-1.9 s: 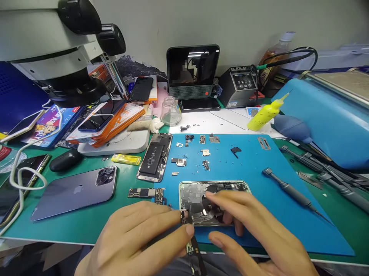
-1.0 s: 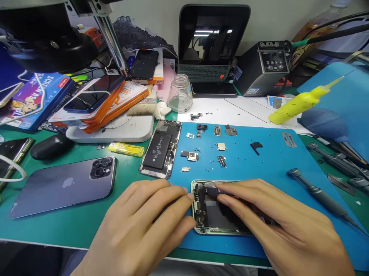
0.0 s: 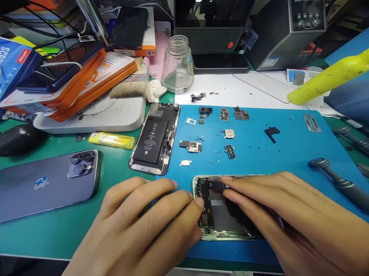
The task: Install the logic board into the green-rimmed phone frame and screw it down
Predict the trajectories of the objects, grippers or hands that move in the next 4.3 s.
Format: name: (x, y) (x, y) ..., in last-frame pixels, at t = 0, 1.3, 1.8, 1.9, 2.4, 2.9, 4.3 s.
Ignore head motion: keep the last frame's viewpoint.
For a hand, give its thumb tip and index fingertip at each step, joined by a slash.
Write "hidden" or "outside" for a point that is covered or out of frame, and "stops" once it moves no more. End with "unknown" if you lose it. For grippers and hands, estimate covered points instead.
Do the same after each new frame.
green-rimmed phone frame: (239, 208) (245, 205) (253, 215) (254, 217) (261, 225) (265, 226) (267, 223)
black logic board with flex cable: (206, 205) (212, 211) (239, 243) (244, 250) outside outside outside
left hand: (182, 212)/(200, 209) (211, 239)/(200, 208) unknown
right hand: (236, 194)/(220, 187) (235, 238)/(238, 239) unknown

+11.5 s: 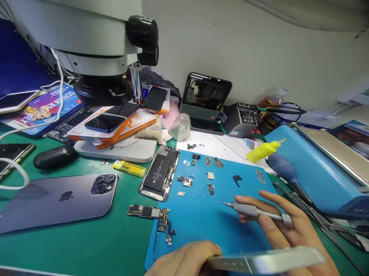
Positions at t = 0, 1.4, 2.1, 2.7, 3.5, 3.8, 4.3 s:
green-rimmed phone frame: hidden hidden (207, 214) (207, 213) (210, 212) (210, 209) (203, 206)
gray precision screwdriver: (257, 212) (254, 253) (251, 249) (250, 249) (259, 257) (252, 253) (248, 250)
right hand: (258, 210)/(256, 192) (272, 243)/(262, 214) (264, 237)/(255, 214) (263, 235)/(255, 212) (239, 245)/(269, 227) (230, 247)/(258, 229) (229, 254)/(250, 225)

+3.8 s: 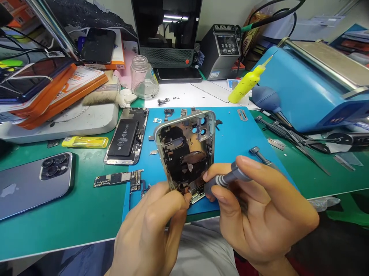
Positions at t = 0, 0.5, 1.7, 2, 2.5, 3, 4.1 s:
green-rimmed phone frame: (187, 156) (180, 155) (160, 154) (165, 158) (163, 161) (3, 157) (176, 148)
black logic board with flex cable: (191, 187) (188, 191) (175, 192) (177, 193) (180, 196) (84, 198) (181, 186)
gray precision screwdriver: (222, 181) (214, 180) (217, 176) (215, 184) (274, 164) (228, 152) (226, 163)
left hand: (180, 196)/(180, 213) (178, 198)/(177, 212) (178, 196)/(170, 206) (179, 199)/(175, 208) (166, 199)/(148, 207) (75, 200)/(44, 205) (196, 202)/(195, 193)
right hand: (204, 182)/(226, 154) (199, 188)/(210, 151) (207, 179)/(208, 171) (211, 178)/(209, 169) (271, 153)/(282, 138) (227, 151)/(237, 118) (243, 148)/(235, 125)

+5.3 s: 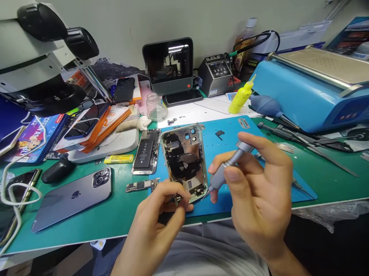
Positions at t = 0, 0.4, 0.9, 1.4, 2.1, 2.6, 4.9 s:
green-rimmed phone frame: (184, 163) (184, 161) (184, 160) (182, 161) (178, 163) (174, 163) hidden
gray precision screwdriver: (223, 172) (198, 176) (193, 176) (190, 174) (187, 164) (182, 159) (315, 152)
left hand: (180, 200)/(188, 199) (181, 198)/(188, 194) (180, 198)/(187, 195) (180, 200)/(185, 192) (175, 196)/(177, 191) (173, 198)/(178, 196) unknown
right hand: (225, 165)/(239, 136) (195, 178)/(197, 148) (190, 179)/(190, 150) (195, 169)/(185, 146) (181, 162)/(178, 152) (180, 162)/(175, 156) (306, 147)/(298, 136)

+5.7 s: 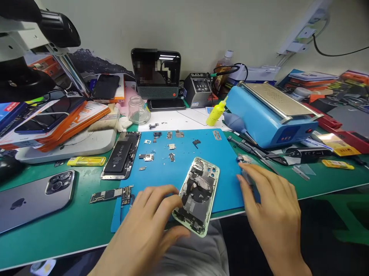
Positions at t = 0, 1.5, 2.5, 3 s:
green-rimmed phone frame: (197, 196) (196, 196) (187, 196) (188, 195)
black logic board with flex cable: (189, 221) (192, 224) (173, 209) (164, 202)
gray precision screwdriver: hidden hidden (250, 161) (250, 149)
gray precision screwdriver: (246, 174) (233, 174) (237, 164) (237, 164)
left hand: (181, 222)/(181, 204) (197, 221)/(189, 192) (159, 207)/(183, 188) (166, 217)/(164, 183)
right hand: (238, 180)/(235, 168) (230, 174)/(232, 170) (256, 161)/(258, 153) (256, 161)/(260, 153)

